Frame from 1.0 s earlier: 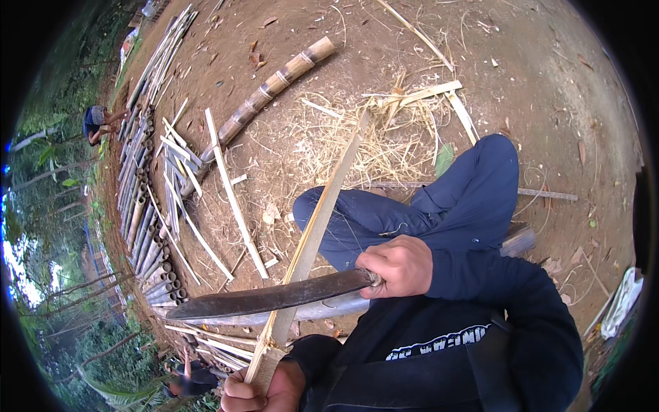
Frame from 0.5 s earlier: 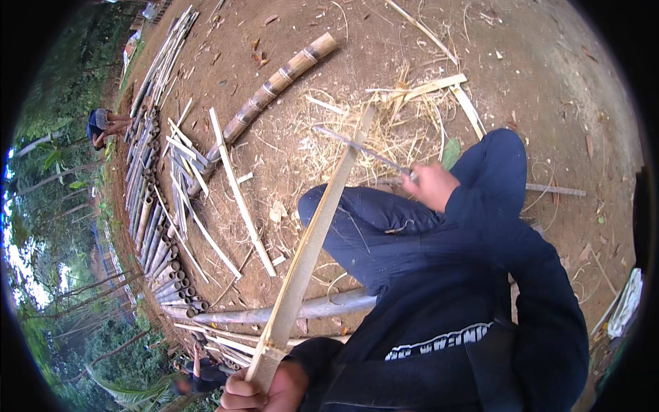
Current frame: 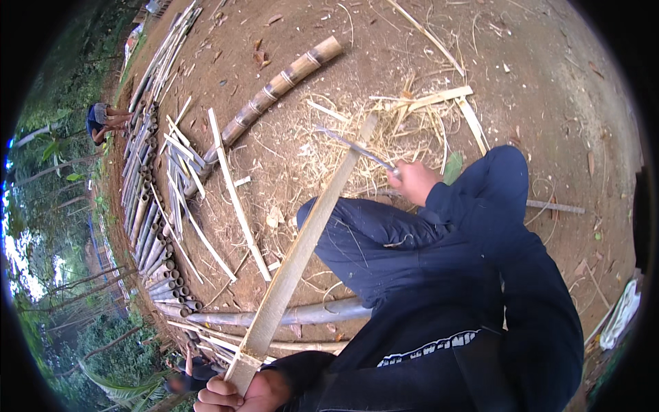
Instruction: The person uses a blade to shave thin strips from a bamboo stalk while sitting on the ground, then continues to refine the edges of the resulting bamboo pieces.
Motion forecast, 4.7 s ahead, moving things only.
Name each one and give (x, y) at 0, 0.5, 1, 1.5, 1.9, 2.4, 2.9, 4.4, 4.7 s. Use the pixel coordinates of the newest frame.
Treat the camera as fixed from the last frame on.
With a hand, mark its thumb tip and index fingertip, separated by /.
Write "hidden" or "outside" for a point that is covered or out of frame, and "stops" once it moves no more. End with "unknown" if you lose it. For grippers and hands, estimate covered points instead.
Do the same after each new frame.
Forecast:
long split bamboo slat: (300, 253) (292, 254) (294, 246) (305, 242) (310, 246) (272, 275) (213, 377) hidden (158, 324)
dark-bladed machete: (362, 151) (327, 184) (330, 191) (394, 125) (397, 130) (413, 140) (334, 248) (426, 251) (430, 242)
left hand: outside outside/(210, 410) outside/(215, 408) outside/(218, 408) outside outside/(186, 394) outside unknown
right hand: (388, 175)/(396, 173) (368, 200)/(378, 190) (381, 179)/(391, 172) (412, 144)/(423, 145) (411, 150)/(418, 151) (429, 165)/(438, 165) (377, 283)/(385, 272) (433, 268)/(436, 277) (437, 262)/(441, 271)

